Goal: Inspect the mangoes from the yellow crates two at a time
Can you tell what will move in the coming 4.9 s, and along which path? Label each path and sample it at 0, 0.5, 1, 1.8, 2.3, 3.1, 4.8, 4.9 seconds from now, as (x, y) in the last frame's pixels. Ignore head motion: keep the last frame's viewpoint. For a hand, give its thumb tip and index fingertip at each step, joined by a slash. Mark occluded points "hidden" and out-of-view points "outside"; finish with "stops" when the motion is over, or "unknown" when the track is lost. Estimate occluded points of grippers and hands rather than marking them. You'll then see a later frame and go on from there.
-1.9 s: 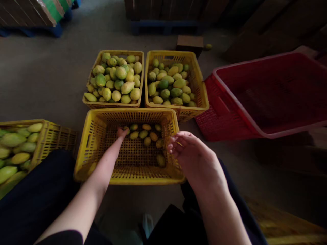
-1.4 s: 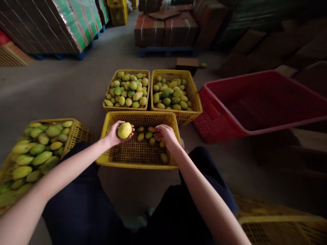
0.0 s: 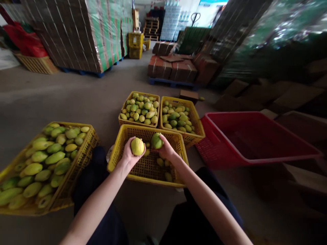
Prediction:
yellow mango: (137, 146) (143, 150) (144, 150) (141, 144) (149, 146) (146, 147) (141, 147) (140, 147)
green mango: (157, 142) (157, 152) (157, 155) (160, 156) (160, 154) (160, 151) hidden (154, 151)
left hand: (135, 137)/(136, 138) (140, 138)/(146, 142) (140, 138)/(145, 140) (138, 136)/(144, 139) (149, 140)/(147, 140) (142, 139)/(148, 142) (138, 138)/(140, 139) (138, 139)/(140, 140)
right hand: (158, 135)/(152, 140) (162, 144)/(154, 145) (160, 145)/(155, 148) (160, 145)/(157, 148) (161, 144)/(160, 146) (165, 140)/(161, 144) unknown

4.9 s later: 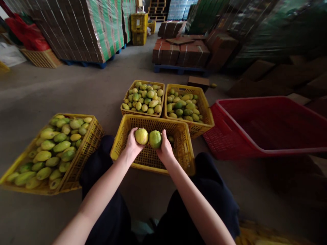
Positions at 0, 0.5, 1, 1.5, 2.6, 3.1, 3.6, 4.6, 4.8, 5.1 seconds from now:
yellow mango: (142, 136) (143, 137) (146, 131) (148, 133) (150, 132) (149, 130) stops
green mango: (155, 139) (160, 138) (161, 136) (162, 137) (163, 135) (164, 132) stops
left hand: (139, 127)/(141, 128) (139, 129)/(145, 129) (140, 126)/(151, 130) (143, 126)/(153, 132) (148, 125)/(152, 133) unknown
right hand: (161, 129)/(157, 133) (164, 131)/(159, 131) (166, 127)/(160, 133) (165, 129)/(161, 133) (165, 128)/(161, 132) (160, 131)/(160, 134) (167, 124)/(156, 133) (160, 132)/(158, 132) (158, 134)/(158, 134) (156, 136)/(157, 137)

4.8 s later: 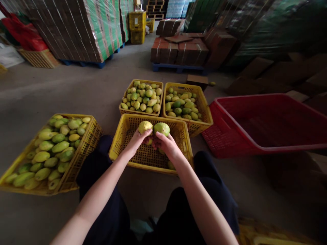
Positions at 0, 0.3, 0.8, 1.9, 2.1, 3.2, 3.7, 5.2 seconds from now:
yellow mango: (145, 128) (146, 128) (146, 128) (145, 131) (144, 132) (139, 135) (140, 139) (149, 141)
green mango: (162, 129) (162, 130) (162, 130) (161, 133) (160, 135) (153, 143) (153, 148) hidden
left hand: (152, 129)/(150, 130) (157, 132)/(151, 133) (147, 123)/(151, 131) (139, 119)/(150, 132) (138, 120)/(149, 133) (137, 123)/(140, 124) (137, 127)/(146, 133) (148, 131)/(149, 136)
right hand: (156, 132)/(156, 133) (153, 135)/(155, 136) (161, 128)/(156, 131) (169, 126)/(151, 136) (168, 126)/(152, 140) (144, 144)/(149, 135) (142, 151)/(151, 142) unknown

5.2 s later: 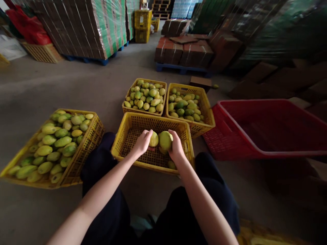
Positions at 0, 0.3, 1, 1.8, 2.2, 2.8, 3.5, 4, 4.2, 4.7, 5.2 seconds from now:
yellow mango: (153, 140) (150, 138) (145, 134) (142, 128) (144, 128) (145, 128) (151, 130) (142, 132) (146, 136) (146, 133) (144, 131)

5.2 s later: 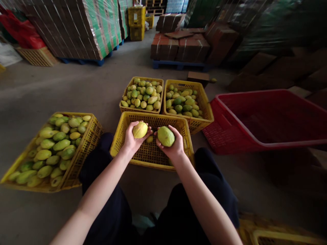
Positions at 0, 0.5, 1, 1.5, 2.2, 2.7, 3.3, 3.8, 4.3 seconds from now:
yellow mango: (140, 130) (144, 129) (137, 130) (132, 130) (137, 127) (138, 125) (139, 127) (140, 128) (143, 134)
green mango: (166, 136) (161, 135) (165, 136) (159, 134) (158, 132) (159, 131) (160, 129) (162, 129) (156, 131)
left hand: (139, 122)/(142, 121) (143, 122)/(144, 121) (135, 123)/(140, 123) (128, 126)/(134, 123) (135, 120)/(139, 121) (141, 126)/(141, 121) (133, 119)/(143, 124) (134, 119)/(144, 123) (154, 133)/(149, 129)
right hand: (167, 125)/(161, 128) (164, 126)/(159, 126) (166, 127)/(159, 126) (162, 127)/(160, 127) (155, 130)/(156, 128) (153, 132)/(156, 129) (159, 127)/(158, 127) (166, 124)/(158, 129) (159, 126)/(156, 129)

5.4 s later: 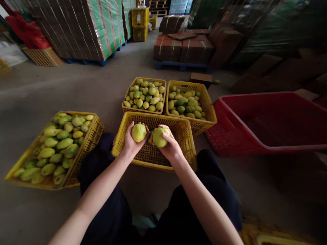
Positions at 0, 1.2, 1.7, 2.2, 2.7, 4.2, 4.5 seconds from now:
yellow mango: (138, 133) (147, 138) (147, 137) (145, 136) (133, 128) (147, 87) (145, 89)
green mango: (160, 137) (162, 141) (161, 141) (159, 142) (150, 157) (127, 129) (129, 128)
left hand: (136, 121)/(139, 124) (143, 128)/(146, 122) (142, 128)/(146, 124) (140, 127)/(143, 124) (127, 123)/(129, 117) (123, 123)/(122, 120) (126, 121)/(126, 119)
right hand: (162, 133)/(161, 127) (168, 129)/(167, 129) (166, 129)/(164, 130) (162, 129)/(161, 132) (150, 146)/(138, 149) (142, 91)/(141, 86) (143, 97)/(143, 93)

